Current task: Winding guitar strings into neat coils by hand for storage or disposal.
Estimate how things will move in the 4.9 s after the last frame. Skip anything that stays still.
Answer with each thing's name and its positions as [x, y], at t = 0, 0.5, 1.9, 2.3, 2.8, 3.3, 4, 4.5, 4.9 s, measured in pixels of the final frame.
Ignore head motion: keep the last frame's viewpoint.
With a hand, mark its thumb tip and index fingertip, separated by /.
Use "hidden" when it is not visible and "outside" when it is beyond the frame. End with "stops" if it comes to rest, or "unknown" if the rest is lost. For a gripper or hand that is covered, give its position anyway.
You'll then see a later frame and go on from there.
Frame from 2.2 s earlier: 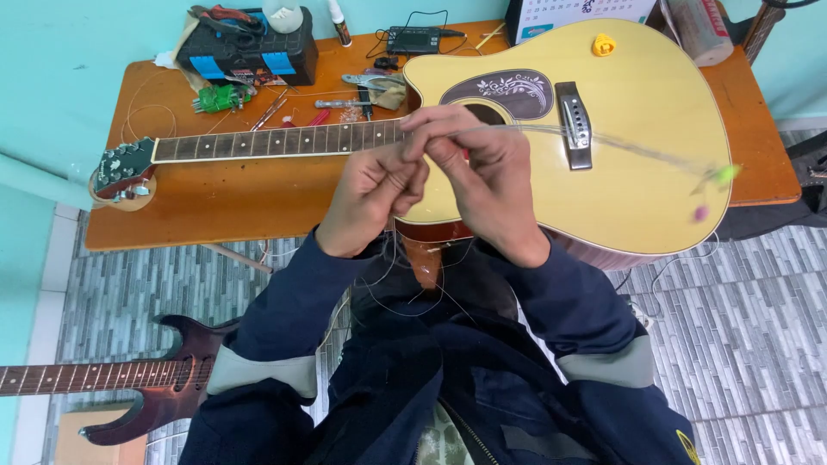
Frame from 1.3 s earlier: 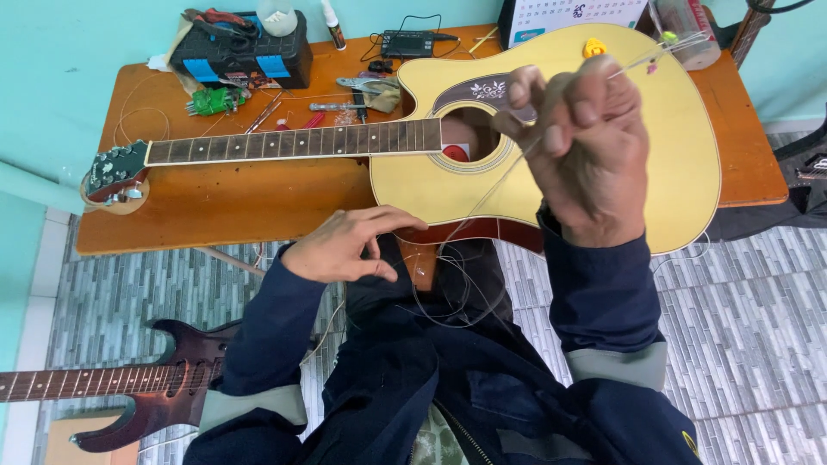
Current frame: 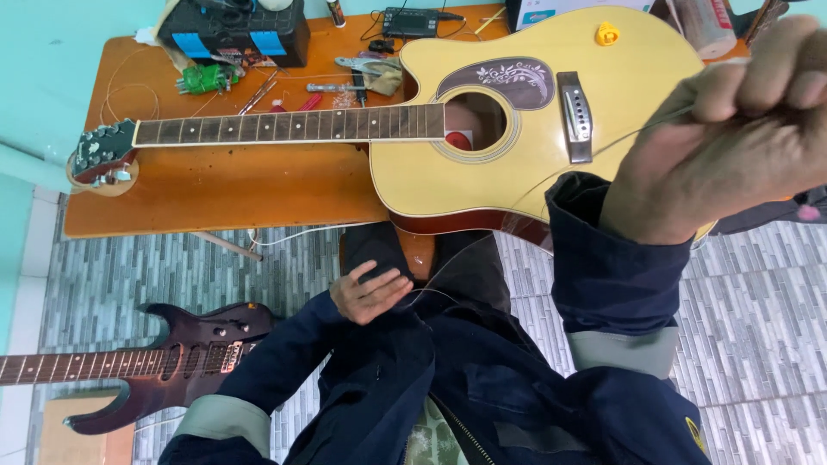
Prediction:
bundle of guitar strings with colored ball ends: [536, 187] [547, 190] [432, 221] [432, 179] [438, 181] [449, 217] [439, 222] [430, 213] [435, 202]
left hand: [402, 281]/[410, 282] [376, 280]/[388, 261] [448, 192]/[444, 228] [441, 157]/[433, 197] [419, 179]/[416, 212] [443, 209]/[437, 248] [432, 209]/[436, 226] [431, 202]/[434, 223] [429, 193]/[431, 216]
right hand: [825, 57]/[797, 113] [744, 118]/[775, 136] [416, 222]/[401, 234] [449, 230]/[456, 193] [491, 177]/[500, 184] [470, 203]/[455, 199] [466, 248]/[443, 243] [493, 234]/[438, 215] [450, 197]/[451, 196]

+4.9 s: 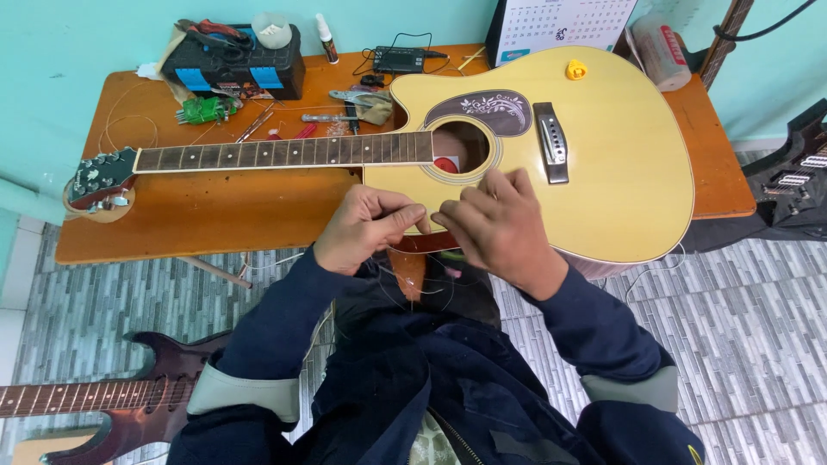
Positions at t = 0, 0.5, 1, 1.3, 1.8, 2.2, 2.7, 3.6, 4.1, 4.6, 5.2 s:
bundle of guitar strings with colored ball ends: [430, 217] [426, 213] [431, 217] [420, 193] [410, 174] [416, 180] [438, 175] [401, 239] [387, 283] [404, 272] [418, 248]
left hand: [424, 209]/[427, 230] [423, 208]/[429, 229] [424, 216]/[428, 237] [384, 202]/[388, 227] [378, 203]/[377, 237] [372, 208]/[375, 231] [359, 241]/[357, 245] [315, 299]/[303, 292] [314, 361]/[308, 332] [384, 249]/[395, 196] [411, 272]/[428, 244]
right hand: [444, 212]/[445, 211] [472, 226]/[430, 210] [465, 205]/[459, 203] [514, 167]/[503, 181] [568, 155]/[559, 181] [629, 123]/[599, 151] [703, 86]/[667, 139] [468, 226]/[468, 246] [449, 267]/[466, 282] [423, 276]/[434, 262] [453, 240]/[464, 250]

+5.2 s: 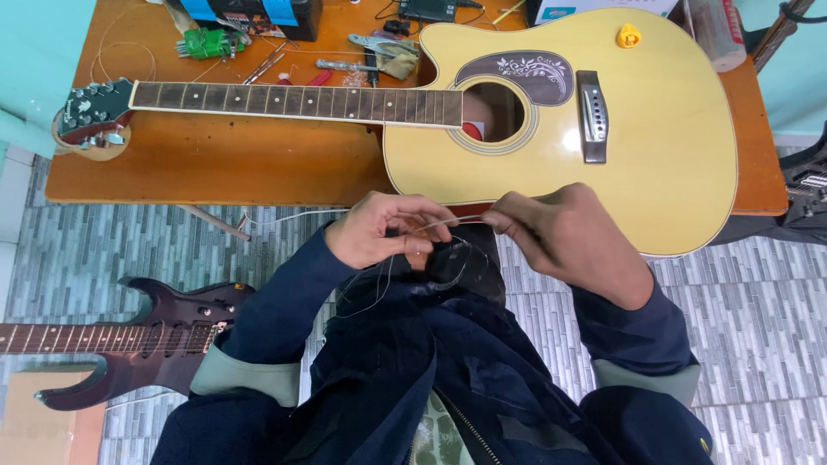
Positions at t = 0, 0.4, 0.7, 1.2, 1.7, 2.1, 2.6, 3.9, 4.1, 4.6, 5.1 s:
bundle of guitar strings with colored ball ends: [446, 222] [451, 179] [448, 159] [421, 200] [404, 220] [434, 222] [445, 200] [392, 139] [397, 106] [410, 191] [377, 198]
left hand: [435, 247]/[455, 218] [415, 236]/[436, 227] [396, 233]/[414, 233] [349, 281]/[362, 154] [329, 172]/[297, 166] [448, 194]/[468, 175] [415, 206]/[421, 223] [363, 180]/[363, 203] [374, 157]/[384, 178] [409, 147]/[419, 176] [297, 100]/[322, 123]
right hand: [488, 219]/[499, 230] [563, 152]/[556, 180] [644, 95]/[621, 143] [495, 191]/[499, 207] [451, 220]/[472, 230] [448, 227]/[469, 234] [532, 188]/[532, 202] [615, 113]/[605, 144] [550, 160]/[542, 192] [454, 246]/[449, 276] [456, 298]/[458, 312]

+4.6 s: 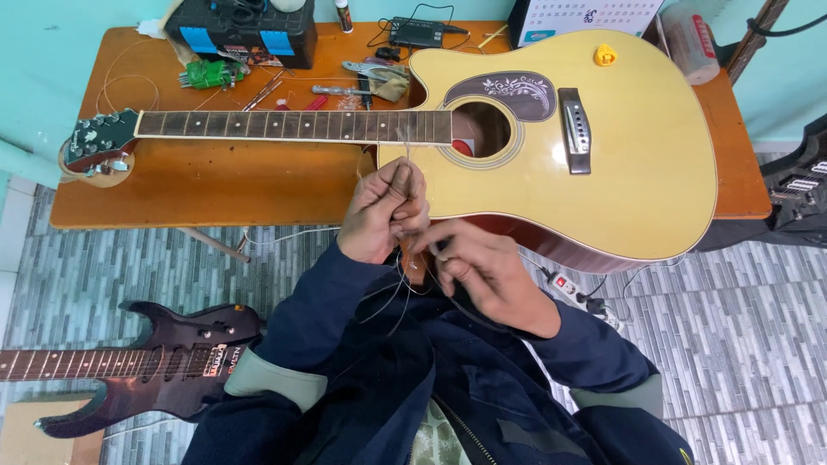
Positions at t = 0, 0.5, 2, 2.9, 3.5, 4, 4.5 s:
bundle of guitar strings with colored ball ends: [406, 207] [374, 214] [466, 188] [473, 234] [466, 253] [467, 215] [462, 220]
left hand: [404, 165]/[415, 193] [298, 125]/[322, 146] [326, 215]/[336, 225] [313, 270]/[321, 268] [425, 288]/[439, 219] [444, 225]/[449, 254] [428, 214]/[429, 248]
right hand: [448, 257]/[446, 286] [453, 307]/[456, 321] [734, 130]/[719, 149] [657, 181]/[646, 202] [493, 249]/[507, 245] [556, 178]/[549, 182] [534, 208]/[534, 211]

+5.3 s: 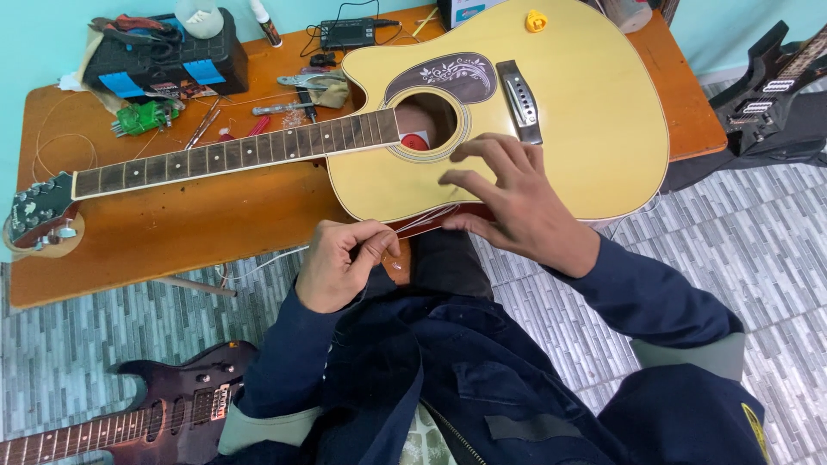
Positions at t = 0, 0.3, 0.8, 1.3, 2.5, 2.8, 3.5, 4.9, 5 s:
bundle of guitar strings with colored ball ends: [411, 225] [408, 224] [375, 229] [418, 220] [402, 224] [405, 224] [406, 220] [412, 233] [413, 235]
left hand: [392, 224]/[399, 254] [384, 222]/[392, 255] [361, 230]/[367, 260] [387, 219]/[405, 230] [390, 221]/[405, 235] [392, 222]/[406, 237] [395, 216]/[405, 230] [394, 230]/[404, 231] [402, 227]/[408, 235]
right hand: [443, 223]/[444, 184] [440, 224]/[439, 177] [406, 228]/[398, 189] [481, 196]/[483, 199] [422, 211]/[418, 217] [430, 207]/[425, 216] [419, 212]/[414, 209] [431, 216]/[446, 239] [428, 242]/[454, 249]

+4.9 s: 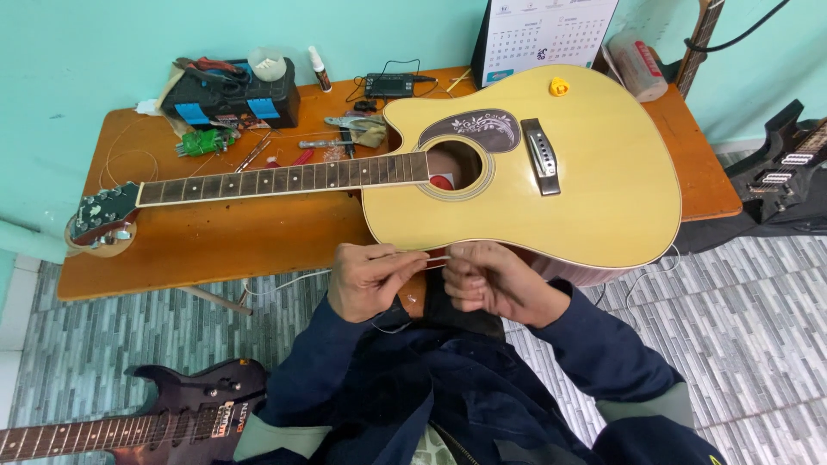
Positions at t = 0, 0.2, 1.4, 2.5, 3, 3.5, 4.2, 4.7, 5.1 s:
bundle of guitar strings with colored ball ends: [434, 261] [435, 263] [437, 268] [425, 288] [428, 287] [419, 274] [419, 275] [414, 270] [389, 230]
left hand: [418, 257]/[427, 259] [426, 254]/[431, 262] [425, 272]/[434, 286] [407, 289]/[408, 310] [402, 277]/[403, 305] [401, 281]/[397, 313] [414, 273]/[416, 299] [389, 277]/[390, 307] [365, 240]/[378, 256]
right hand: [452, 247]/[464, 271] [448, 272]/[472, 281] [443, 276]/[441, 282] [480, 276]/[479, 270] [550, 284]/[525, 306] [503, 225]/[488, 230] [420, 266]/[427, 242] [488, 233]/[489, 233] [515, 211]/[501, 216]

